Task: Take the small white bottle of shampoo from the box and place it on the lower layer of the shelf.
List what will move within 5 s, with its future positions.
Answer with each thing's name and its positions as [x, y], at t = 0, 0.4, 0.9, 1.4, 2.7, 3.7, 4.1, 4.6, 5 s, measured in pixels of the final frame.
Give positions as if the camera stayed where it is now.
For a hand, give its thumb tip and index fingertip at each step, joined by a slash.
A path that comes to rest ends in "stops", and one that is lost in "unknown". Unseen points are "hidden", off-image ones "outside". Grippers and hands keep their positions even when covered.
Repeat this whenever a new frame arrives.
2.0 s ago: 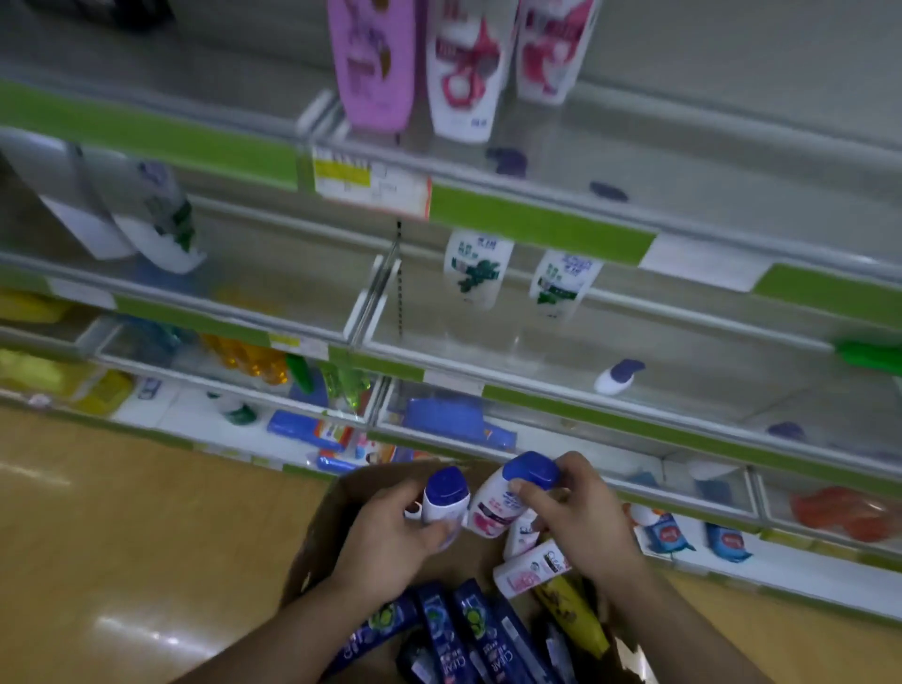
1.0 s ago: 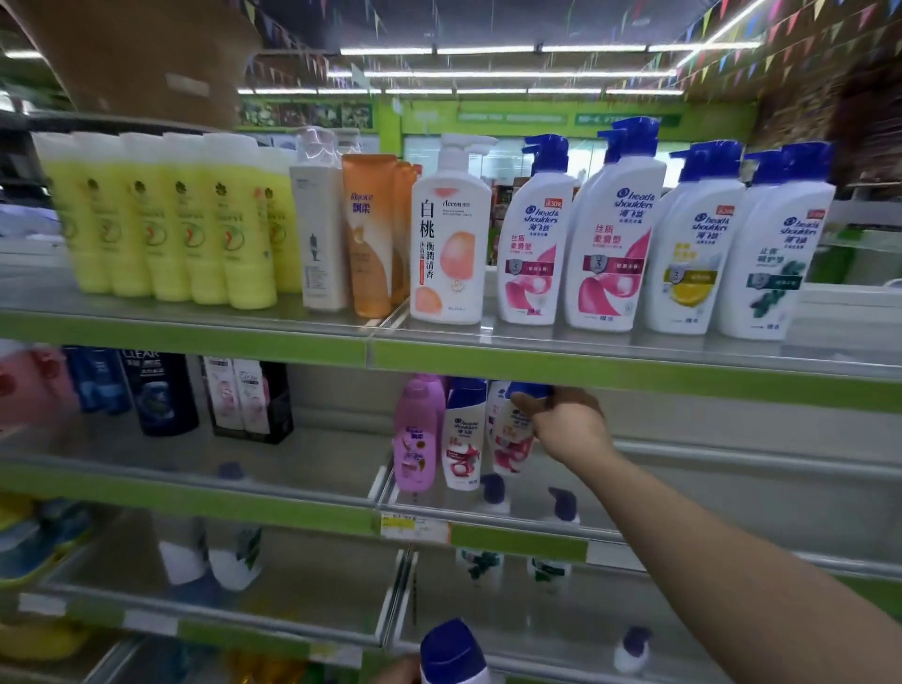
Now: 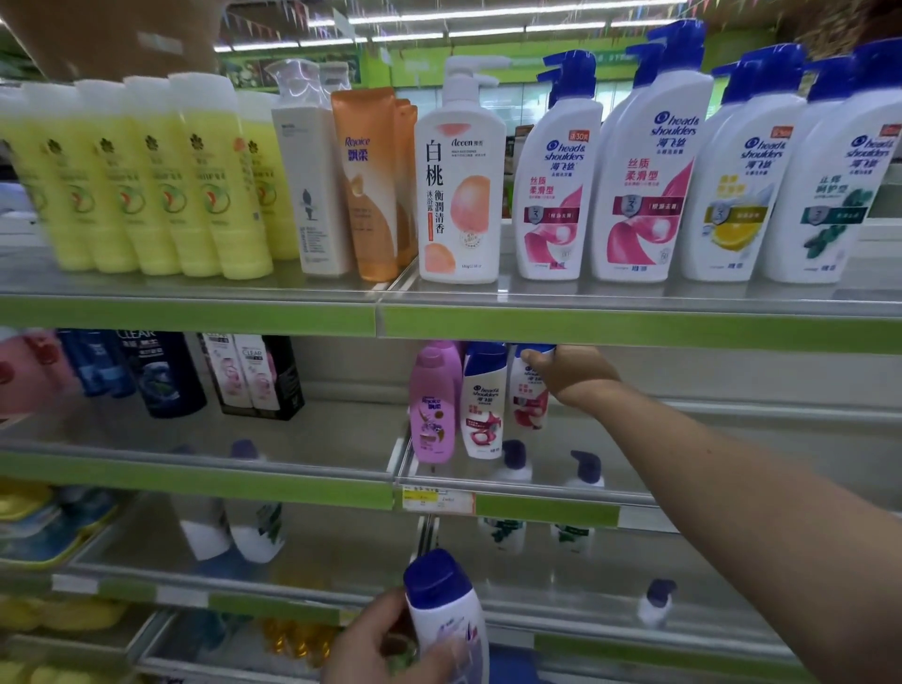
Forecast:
small white Head & Shoulders bottle with blue cap: hidden [466, 545] [508, 457] [573, 430] [533, 401] stops

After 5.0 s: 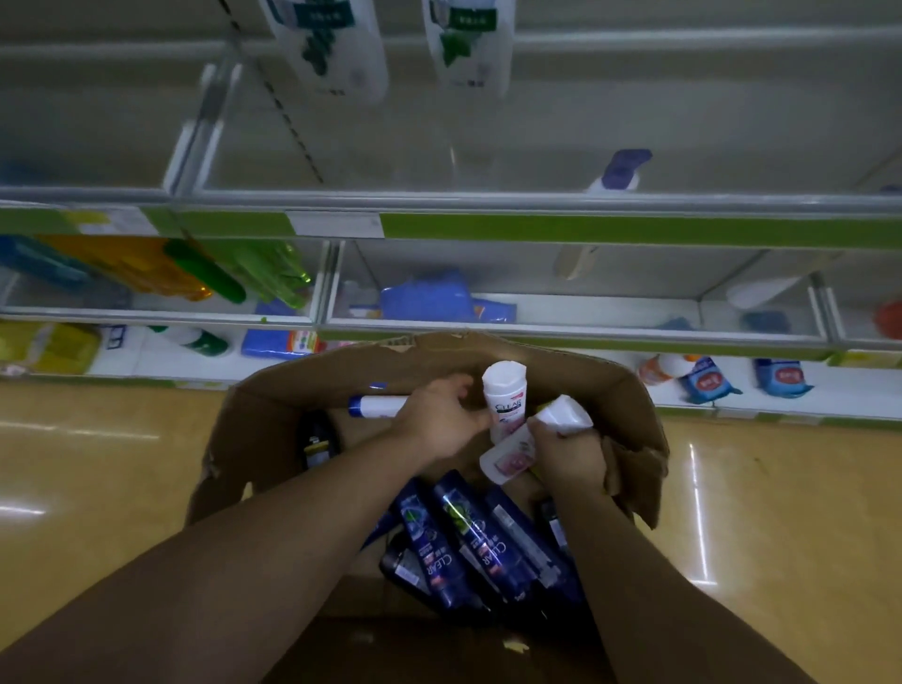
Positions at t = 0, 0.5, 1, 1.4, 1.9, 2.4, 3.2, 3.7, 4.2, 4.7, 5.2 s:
small white and pink Clear bottle: [533, 440] [528, 439] [554, 353] hidden hidden hidden hidden hidden hidden hidden hidden
small white and pink Clear bottle: [505, 399] [489, 399] [387, 299] hidden hidden hidden hidden hidden hidden hidden hidden
left hand: [496, 412]/[473, 380] [495, 406]/[482, 378] [396, 323]/[386, 254] unknown
right hand: [534, 418]/[563, 423] [527, 429]/[555, 420] [538, 331]/[588, 310] unknown

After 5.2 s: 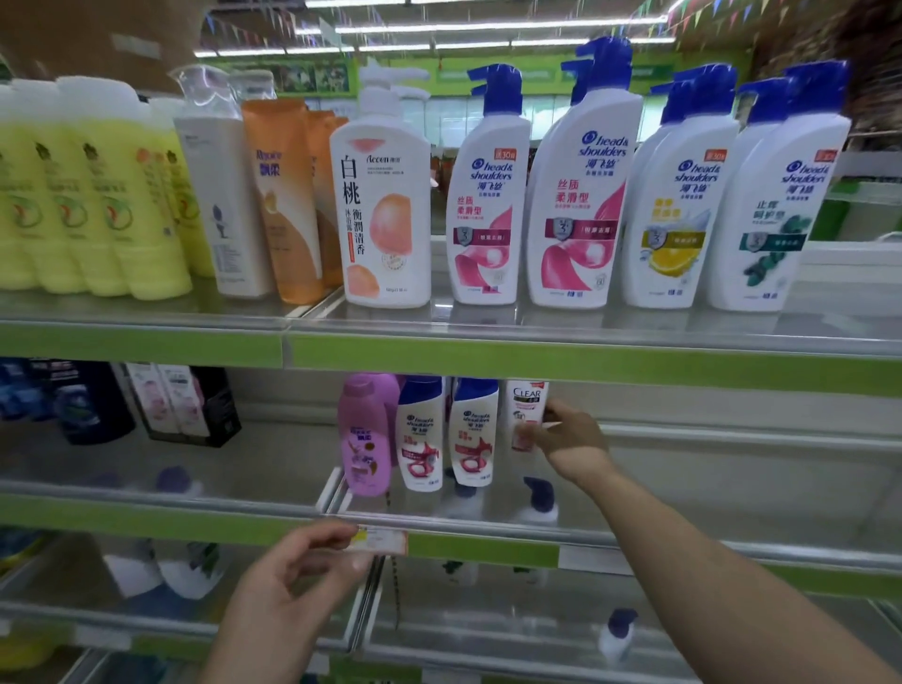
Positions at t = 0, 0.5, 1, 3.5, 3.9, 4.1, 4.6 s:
left hand: [366, 575]/[364, 535] [386, 664]/[380, 622] outside/[383, 659] unknown
right hand: [516, 423]/[521, 414] [514, 413]/[517, 409] [532, 468]/[541, 439] unknown

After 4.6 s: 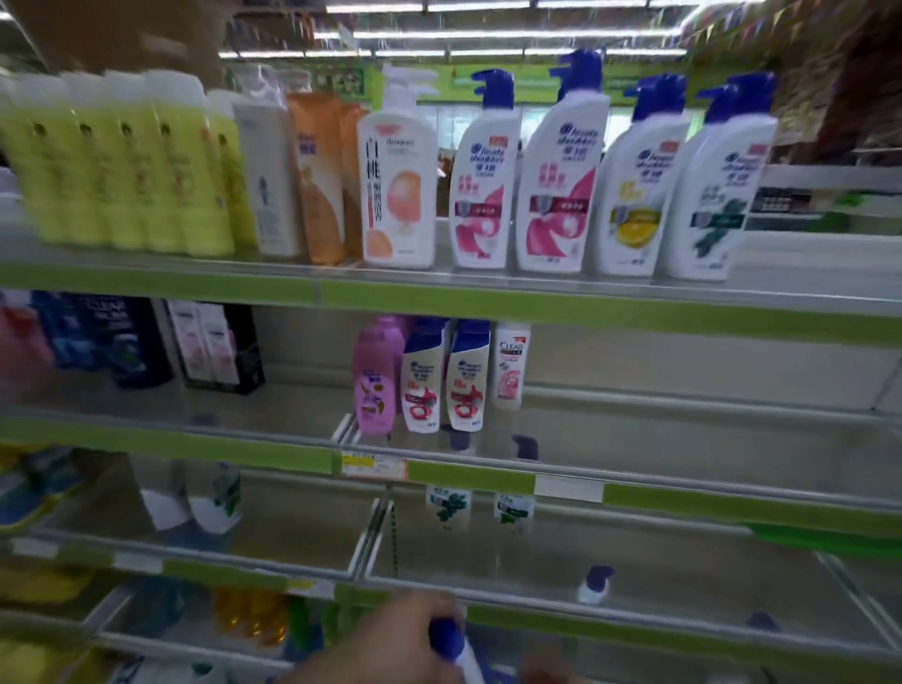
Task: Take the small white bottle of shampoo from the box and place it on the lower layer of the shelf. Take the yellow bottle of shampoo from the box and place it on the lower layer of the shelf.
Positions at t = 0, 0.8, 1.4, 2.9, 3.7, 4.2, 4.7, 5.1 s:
small white Head & Shoulders bottle with blue cap: hidden [482, 427] [480, 393] [463, 391] stops

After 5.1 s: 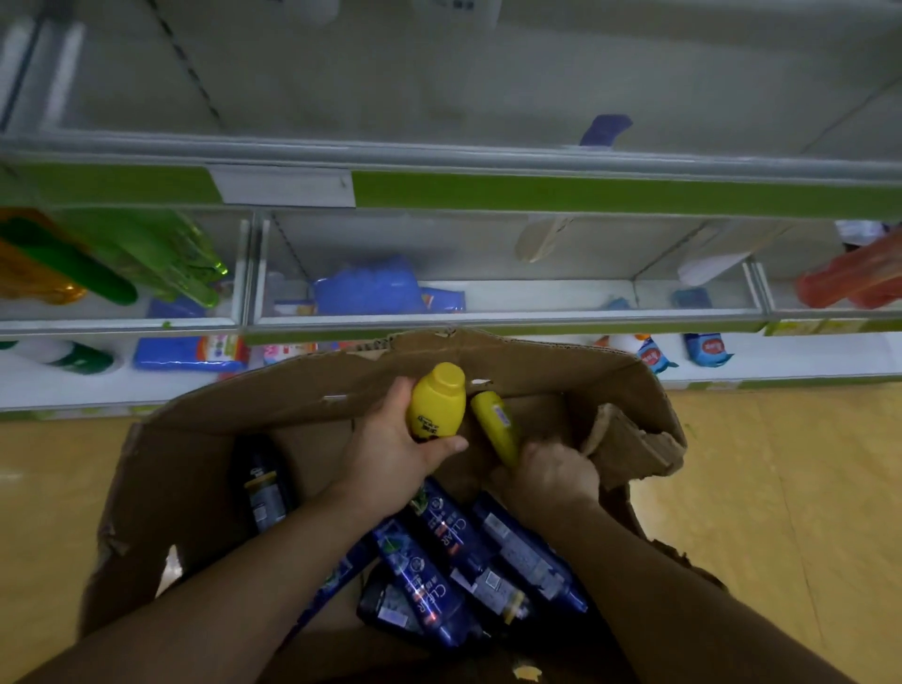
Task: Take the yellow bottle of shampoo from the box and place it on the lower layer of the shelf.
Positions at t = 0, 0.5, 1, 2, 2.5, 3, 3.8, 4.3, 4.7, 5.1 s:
yellow Rejoice shampoo bottle: [435, 405] [397, 406] hidden hidden hidden hidden hidden hidden hidden hidden
yellow Rejoice shampoo bottle: [498, 427] [478, 463] hidden hidden hidden hidden hidden hidden hidden hidden
left hand: [468, 440]/[429, 402] [447, 424]/[399, 378] unknown
right hand: [493, 465]/[530, 466] [474, 484]/[511, 468] unknown

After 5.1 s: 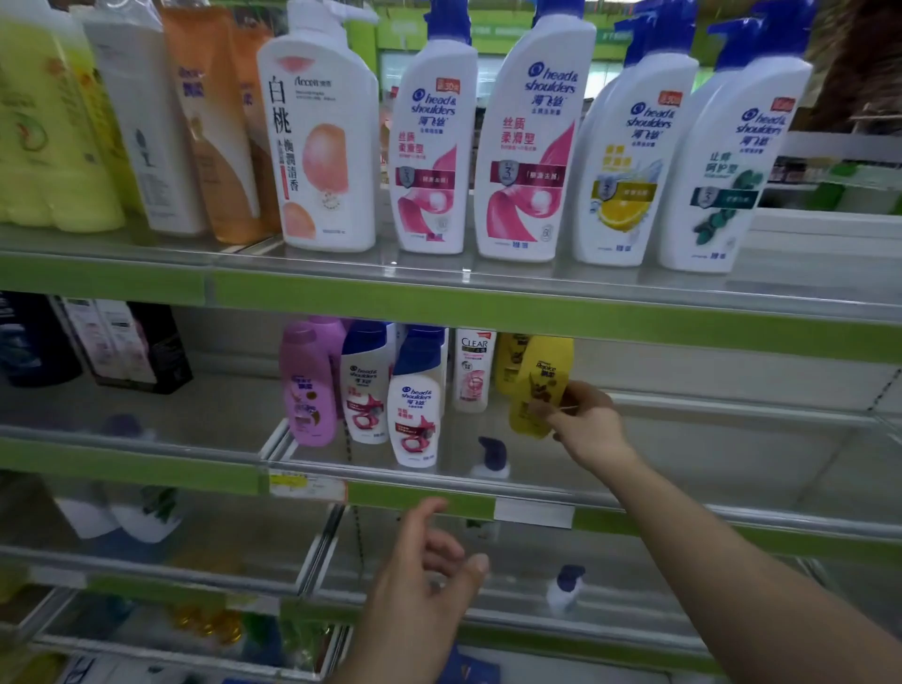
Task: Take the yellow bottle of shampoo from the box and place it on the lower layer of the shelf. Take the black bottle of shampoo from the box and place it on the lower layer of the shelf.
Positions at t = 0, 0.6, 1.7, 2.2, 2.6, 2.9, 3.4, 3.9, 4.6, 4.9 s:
yellow Rejoice shampoo bottle: [541, 384] [521, 372] hidden hidden hidden hidden hidden [522, 356] stops
dark Clear bottle with blue emblem: hidden hidden outside outside outside outside outside outside [507, 492] [520, 439]
dark Clear bottle with green emblem: hidden hidden outside outside outside outside outside outside [594, 501] [603, 433]
left hand: [485, 558]/[453, 497] [413, 664]/[396, 608] outside outside outside outside outside outside [514, 456]/[507, 417] [527, 403]/[525, 370]
right hand: [534, 404]/[539, 390] [516, 385]/[527, 378] outside outside outside outside outside outside [610, 467]/[612, 446] [616, 396]/[620, 384]

